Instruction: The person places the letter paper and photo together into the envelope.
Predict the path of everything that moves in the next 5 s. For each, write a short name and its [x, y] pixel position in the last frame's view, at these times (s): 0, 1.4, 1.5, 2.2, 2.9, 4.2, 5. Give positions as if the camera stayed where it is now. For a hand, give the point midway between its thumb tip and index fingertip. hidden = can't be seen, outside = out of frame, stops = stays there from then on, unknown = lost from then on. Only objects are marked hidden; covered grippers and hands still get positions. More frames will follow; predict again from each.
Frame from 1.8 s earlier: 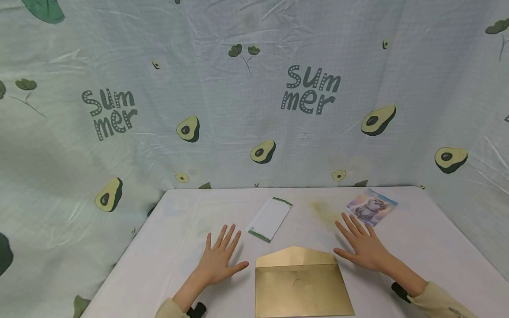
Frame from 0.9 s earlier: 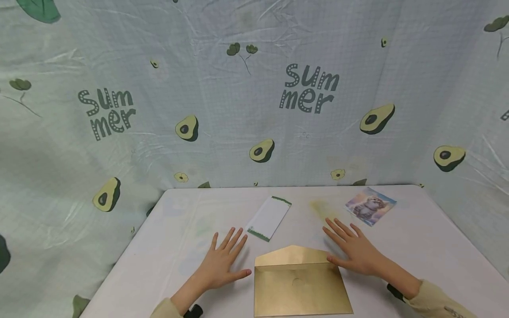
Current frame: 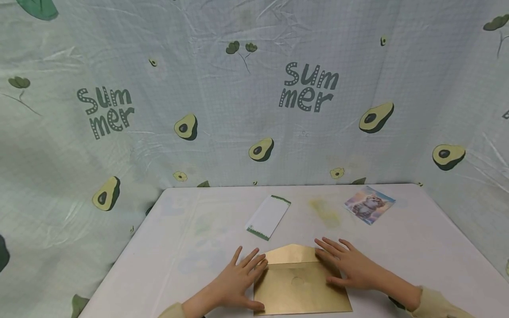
right hand: [316, 264] [316, 272] [316, 272] [316, 271] [316, 270] [333, 231] [369, 199]

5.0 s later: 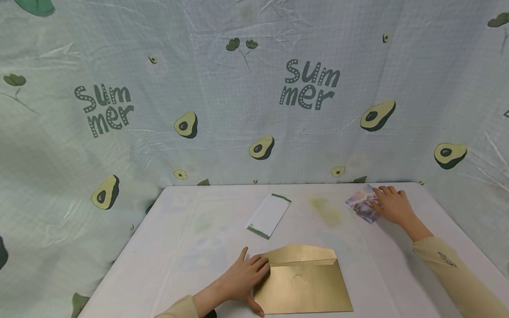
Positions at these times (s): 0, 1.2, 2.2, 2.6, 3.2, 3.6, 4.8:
kitten photo: [368, 204] [368, 204] [370, 205] [371, 204] [371, 205] [375, 206] [358, 216]
right hand: [370, 197] [378, 197] [380, 203] [380, 203] [384, 197] [389, 198] [376, 205]

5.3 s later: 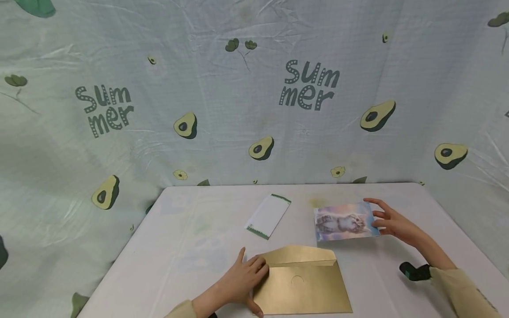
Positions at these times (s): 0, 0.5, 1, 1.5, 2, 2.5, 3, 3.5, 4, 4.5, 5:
kitten photo: [346, 222] [334, 222] [325, 227] [322, 236] [315, 248] [307, 249] [297, 253] [300, 257] [301, 259] stops
right hand: [362, 210] [351, 209] [341, 211] [335, 216] [325, 224] [315, 225] [312, 232] [314, 240] [316, 249] [315, 255] [306, 252]

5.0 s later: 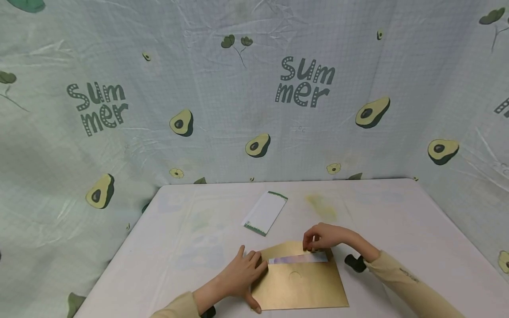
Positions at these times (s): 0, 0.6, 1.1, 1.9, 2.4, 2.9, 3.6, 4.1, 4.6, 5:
right hand: [303, 248] [299, 250] [299, 253] [300, 234] [289, 205] [286, 196] [277, 198] [278, 201] [282, 201] [288, 203]

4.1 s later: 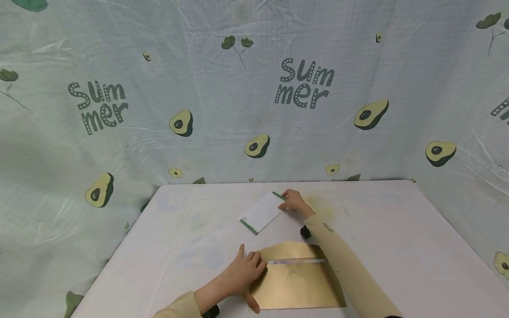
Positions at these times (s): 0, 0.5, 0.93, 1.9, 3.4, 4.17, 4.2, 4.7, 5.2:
white letter paper with green borders: [263, 213] [264, 211] [267, 212] [281, 214] [306, 229] [322, 232] [323, 232] [331, 234] [322, 236]
right hand: [277, 202] [281, 201] [287, 203] [298, 200] [326, 214] [341, 215] [342, 215] [348, 213] [337, 214]

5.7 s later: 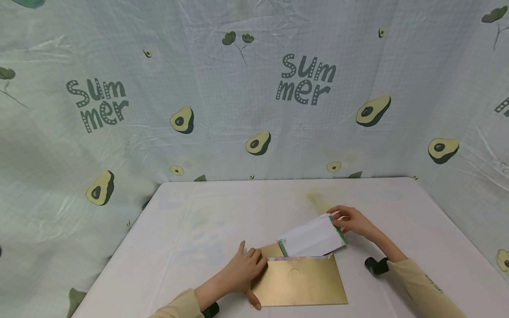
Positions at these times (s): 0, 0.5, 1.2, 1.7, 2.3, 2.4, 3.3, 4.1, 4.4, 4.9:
white letter paper with green borders: [313, 239] [305, 241] [297, 244] [296, 247] [296, 249] stops
right hand: [327, 218] [319, 220] [311, 226] [312, 228] [314, 234] [315, 235] [316, 241] [308, 238] [302, 239] [296, 240]

